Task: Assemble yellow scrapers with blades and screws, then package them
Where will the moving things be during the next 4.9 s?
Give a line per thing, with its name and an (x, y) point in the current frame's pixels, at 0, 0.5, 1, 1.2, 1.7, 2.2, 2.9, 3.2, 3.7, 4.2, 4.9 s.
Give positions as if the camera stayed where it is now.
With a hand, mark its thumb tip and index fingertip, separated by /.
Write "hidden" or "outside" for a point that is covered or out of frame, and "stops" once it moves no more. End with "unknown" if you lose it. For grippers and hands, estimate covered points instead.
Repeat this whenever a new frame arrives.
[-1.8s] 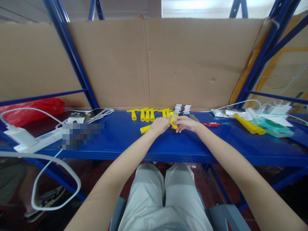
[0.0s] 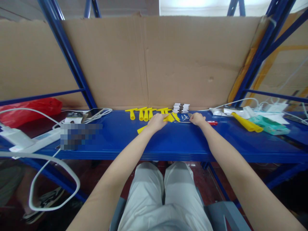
yellow scraper: (159, 121) (159, 122) (159, 121) (157, 119) (151, 114) (156, 129) (157, 131) (156, 131) (156, 129) (156, 129) (151, 124)
left hand: (165, 121)/(168, 115) (165, 121)/(168, 115) (165, 121)/(168, 115) (162, 118)/(166, 111) (158, 106)/(155, 110) (166, 120)/(165, 119) (169, 122)/(167, 122) (169, 122)/(168, 122) (169, 120)/(168, 119) (168, 118)/(167, 117) (157, 111)/(155, 111)
right hand: (191, 120)/(189, 120) (190, 120)/(190, 121) (189, 120)/(189, 121) (190, 119)/(189, 120) (188, 118)/(186, 118) (177, 115)/(177, 117) (170, 120)/(171, 122) (170, 120)/(171, 121) (169, 116)/(171, 118) (170, 114)/(169, 115) (199, 121)/(200, 121)

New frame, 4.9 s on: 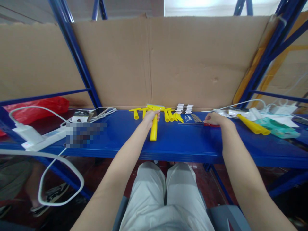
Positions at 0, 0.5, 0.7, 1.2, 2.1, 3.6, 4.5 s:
yellow scraper: (154, 124) (155, 125) (156, 125) (156, 125) (153, 128) (151, 128) (150, 129)
red-handled screwdriver: (201, 124) (200, 125) (196, 126) (192, 124) (193, 115) (183, 119) (181, 123)
left hand: (161, 111)/(159, 111) (162, 112)/(160, 111) (163, 112)/(161, 112) (165, 111)/(161, 112) (162, 118)/(161, 118) (159, 121)/(159, 119) (156, 121)/(157, 123)
right hand: (203, 122)/(204, 122) (207, 127)/(204, 125) (203, 128)/(201, 126) (197, 126)/(195, 125) (199, 117)/(198, 114) (191, 120)/(188, 119) (185, 125)/(186, 122)

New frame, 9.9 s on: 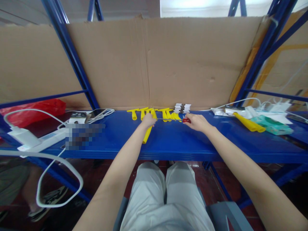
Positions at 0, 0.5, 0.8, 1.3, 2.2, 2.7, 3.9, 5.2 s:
red-handled screwdriver: (180, 120) (180, 120) (180, 121) (180, 121) (180, 122) (180, 122) (182, 123) (188, 124)
right hand: (185, 122)/(186, 120) (185, 122)/(185, 120) (184, 123)/(185, 122) (184, 123)/(185, 120) (183, 125)/(185, 123) (184, 125)/(186, 123) (186, 125)/(187, 125) (193, 125)/(192, 124)

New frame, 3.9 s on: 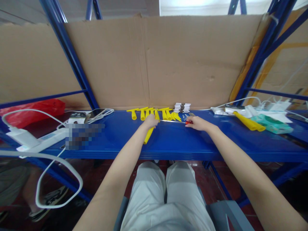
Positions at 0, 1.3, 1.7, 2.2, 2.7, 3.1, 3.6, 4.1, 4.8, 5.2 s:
yellow scraper: (151, 128) (151, 128) (151, 128) (152, 128) (151, 127) (152, 125) (159, 121) (162, 124) (161, 123) (159, 123)
red-handled screwdriver: (182, 123) (188, 123) (188, 123) (188, 124) (189, 124) (202, 125) stops
left hand: (157, 122)/(158, 124) (156, 121)/(156, 122) (156, 121)/(155, 118) (156, 119)/(153, 109) (159, 116)/(157, 108) (161, 113)/(161, 106) (166, 120)/(171, 116) (168, 123)/(172, 121) (168, 122)/(172, 121) (166, 120)/(169, 121)
right hand: (185, 125)/(187, 124) (193, 124)/(192, 123) (193, 121)/(193, 121) (193, 121)/(192, 122) (193, 121)/(193, 122) (196, 119)/(195, 120) (187, 118)/(186, 120) (185, 119)/(184, 120) (185, 118)/(183, 119) (173, 118)/(172, 119)

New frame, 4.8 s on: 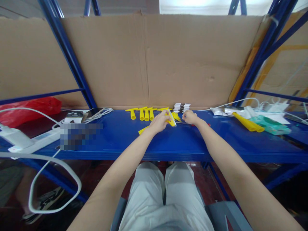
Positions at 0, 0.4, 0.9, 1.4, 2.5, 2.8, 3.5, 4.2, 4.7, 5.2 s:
yellow scraper: (161, 123) (159, 123) (158, 123) (158, 123) (161, 118) (162, 118) (160, 116) (164, 127) stops
left hand: (167, 122)/(171, 122) (166, 121)/(169, 121) (165, 120)/(168, 120) (165, 120)/(168, 120) (162, 123)/(170, 116) (162, 123)/(170, 117) (162, 117)/(168, 106) (173, 122)/(173, 110) (173, 123)/(173, 113) (171, 122)/(170, 112)
right hand: (184, 118)/(182, 120) (172, 118)/(172, 119) (169, 119)/(169, 121) (169, 120)/(169, 120) (173, 120)/(173, 119) (173, 120)/(174, 119) (176, 107)/(177, 112) (188, 118)/(187, 117) stops

